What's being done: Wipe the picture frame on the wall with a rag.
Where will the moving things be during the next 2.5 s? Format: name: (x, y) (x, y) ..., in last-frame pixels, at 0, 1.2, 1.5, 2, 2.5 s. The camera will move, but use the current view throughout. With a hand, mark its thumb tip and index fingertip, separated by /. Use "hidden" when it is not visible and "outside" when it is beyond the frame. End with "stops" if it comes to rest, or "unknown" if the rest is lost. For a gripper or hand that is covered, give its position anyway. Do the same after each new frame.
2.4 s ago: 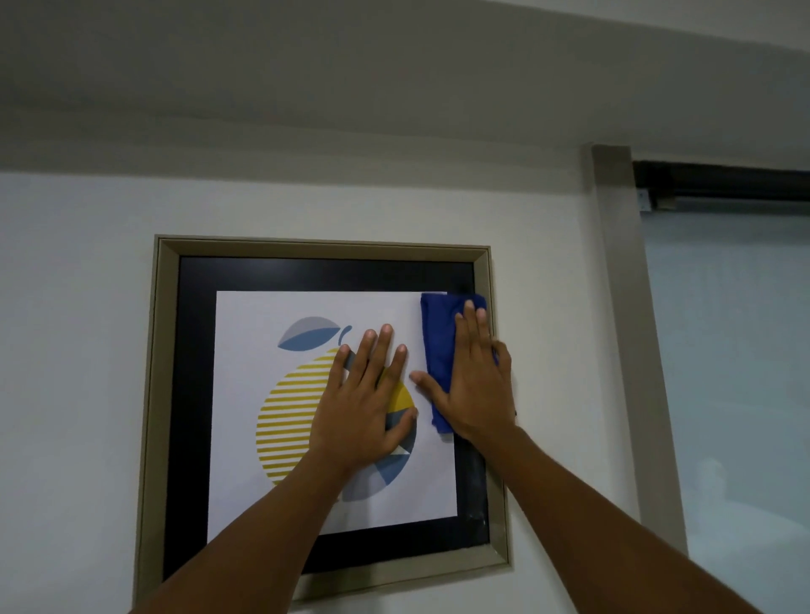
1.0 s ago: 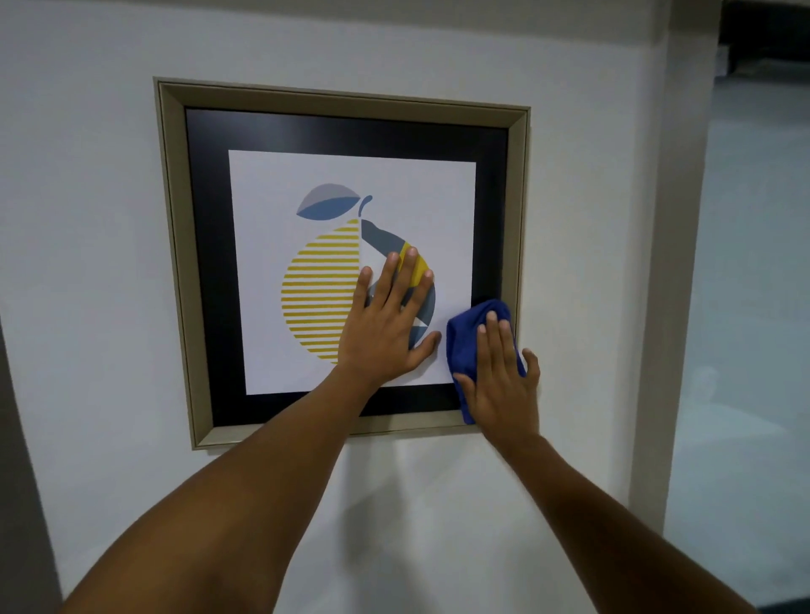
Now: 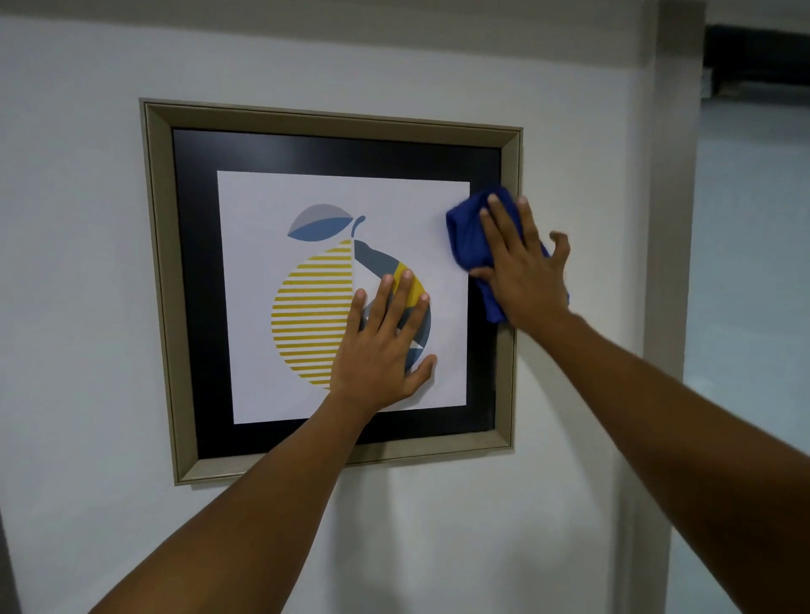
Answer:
blue rag: (490, 248) (509, 232) (491, 342) (483, 423) outside
left hand: (432, 349)/(418, 290) (431, 350)/(418, 290) (431, 350)/(419, 291) (448, 362)/(425, 299) outside
right hand: (475, 266)/(492, 209) (487, 253)/(505, 195) (481, 356)/(493, 309) (471, 442)/(482, 392) outside

